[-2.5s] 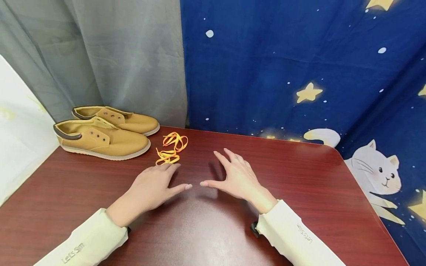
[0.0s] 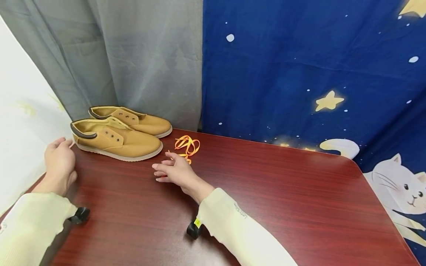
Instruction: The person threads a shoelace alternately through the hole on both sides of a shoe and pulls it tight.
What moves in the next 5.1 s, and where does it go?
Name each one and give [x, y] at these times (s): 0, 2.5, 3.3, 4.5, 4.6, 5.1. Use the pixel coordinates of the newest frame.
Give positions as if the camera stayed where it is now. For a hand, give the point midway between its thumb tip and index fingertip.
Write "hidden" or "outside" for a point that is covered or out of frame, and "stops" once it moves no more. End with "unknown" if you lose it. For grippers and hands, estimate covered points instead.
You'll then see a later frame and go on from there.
tan leather shoe: [116, 142] [140, 141] [194, 147] [242, 181] stops
left hand: [64, 137] [106, 138] [157, 146] [207, 180] [208, 181] [208, 184]
right hand: [154, 158] [181, 145] [227, 152] [268, 188] [269, 189] [269, 192]

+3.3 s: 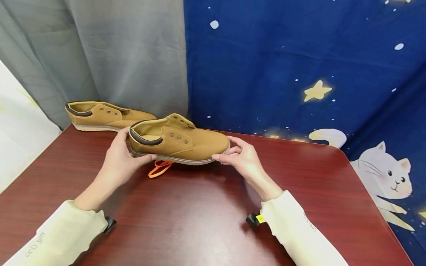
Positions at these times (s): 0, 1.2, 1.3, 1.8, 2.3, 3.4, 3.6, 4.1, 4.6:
tan leather shoe: [180, 143] [231, 175] stops
orange shoelace: [160, 168] [160, 168] [160, 168] [160, 168] [160, 168] [167, 161] [167, 163] [162, 169] [165, 178]
left hand: [142, 143] [195, 175] [196, 177] [197, 179] [190, 174] [155, 154] [156, 157] [154, 155] [161, 169]
right hand: [215, 146] [258, 182] [258, 183] [258, 186] [260, 183] [235, 183] stops

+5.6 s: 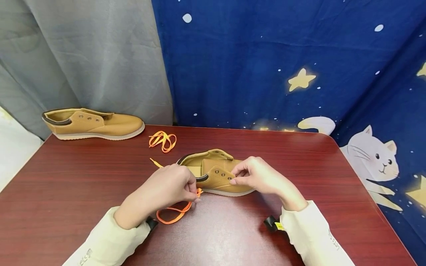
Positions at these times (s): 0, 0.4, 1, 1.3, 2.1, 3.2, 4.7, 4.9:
orange shoelace: [178, 211] [188, 214] [213, 215] [215, 215] [216, 214] [217, 214] [220, 207] [220, 204]
left hand: [191, 200] [196, 198] [222, 195] [222, 192] [223, 190] [223, 190] [218, 179] [218, 180]
right hand: [228, 184] [229, 183] [229, 182] [228, 183] [227, 184] [231, 183] [224, 173] [223, 171]

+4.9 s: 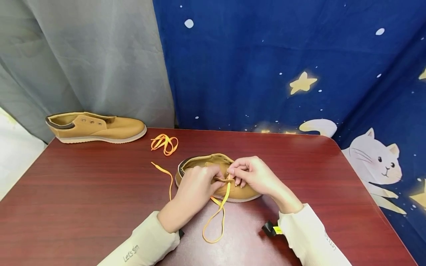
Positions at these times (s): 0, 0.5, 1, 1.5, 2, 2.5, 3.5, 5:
orange shoelace: [222, 208] [223, 208] [223, 207] [222, 203] [231, 203] [229, 192] [232, 181] [229, 193]
left hand: [219, 184] [219, 185] [220, 184] [220, 184] [221, 183] [220, 184] [221, 183] [224, 160]
right hand: [225, 174] [221, 177] [224, 180] [228, 167] [234, 154] [246, 141] [266, 138] [232, 157]

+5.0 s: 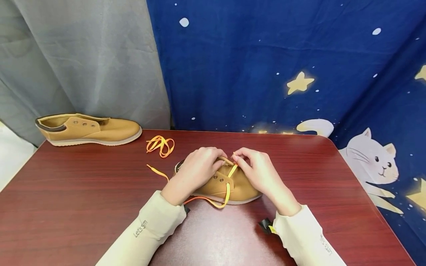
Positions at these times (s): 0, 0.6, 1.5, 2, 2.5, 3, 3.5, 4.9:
orange shoelace: [227, 195] [228, 188] stops
left hand: [222, 162] [222, 160] [218, 160] [227, 163] [227, 159] [224, 151] [224, 145] [225, 139]
right hand: [229, 158] [229, 168] [225, 170] [227, 170] [227, 171] [231, 168] stops

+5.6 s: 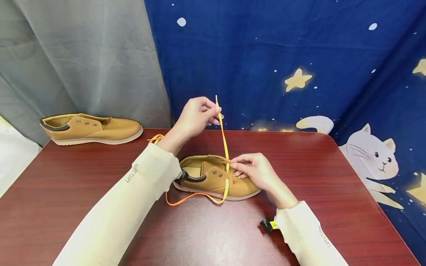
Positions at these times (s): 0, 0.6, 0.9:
orange shoelace: [227, 180] [229, 169] [229, 167]
left hand: [216, 110] [215, 92] [208, 77]

